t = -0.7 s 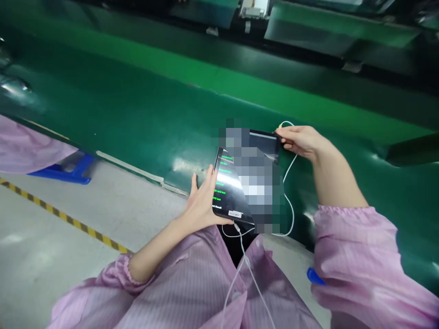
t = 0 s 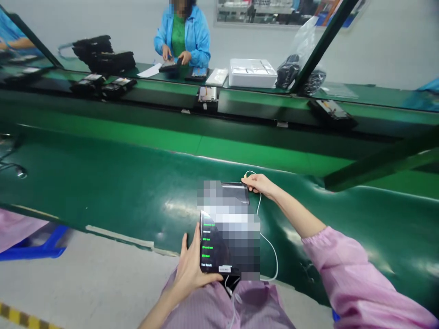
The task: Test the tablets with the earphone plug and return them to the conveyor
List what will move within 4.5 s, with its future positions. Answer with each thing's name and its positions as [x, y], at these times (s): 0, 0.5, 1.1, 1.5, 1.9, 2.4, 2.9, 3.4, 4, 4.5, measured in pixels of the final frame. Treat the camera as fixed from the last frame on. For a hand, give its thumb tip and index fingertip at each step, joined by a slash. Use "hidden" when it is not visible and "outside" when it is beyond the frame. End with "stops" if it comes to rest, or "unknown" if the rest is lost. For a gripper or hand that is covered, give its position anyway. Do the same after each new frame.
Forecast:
black tablet: [226, 228] [233, 227] [242, 234] [236, 233] [254, 206] [307, 148] [323, 144] stops
white earphone cable with yellow plug: [246, 175] [246, 175] [248, 173] [267, 173] [306, 212] [370, 276] [376, 279] [310, 220] [254, 170] [258, 170]
left hand: [222, 276]/[196, 228] [215, 270]/[198, 228] [208, 264]/[197, 226] [208, 264]/[197, 226] [219, 227]/[210, 194] [274, 164]/[261, 141] [273, 179]/[271, 181] [270, 206]/[265, 215] [252, 171]/[242, 179] [258, 166]/[248, 177]
right hand: [235, 178]/[248, 185] [242, 177]/[243, 185] [240, 176]/[242, 181] [266, 164]/[265, 172] unknown

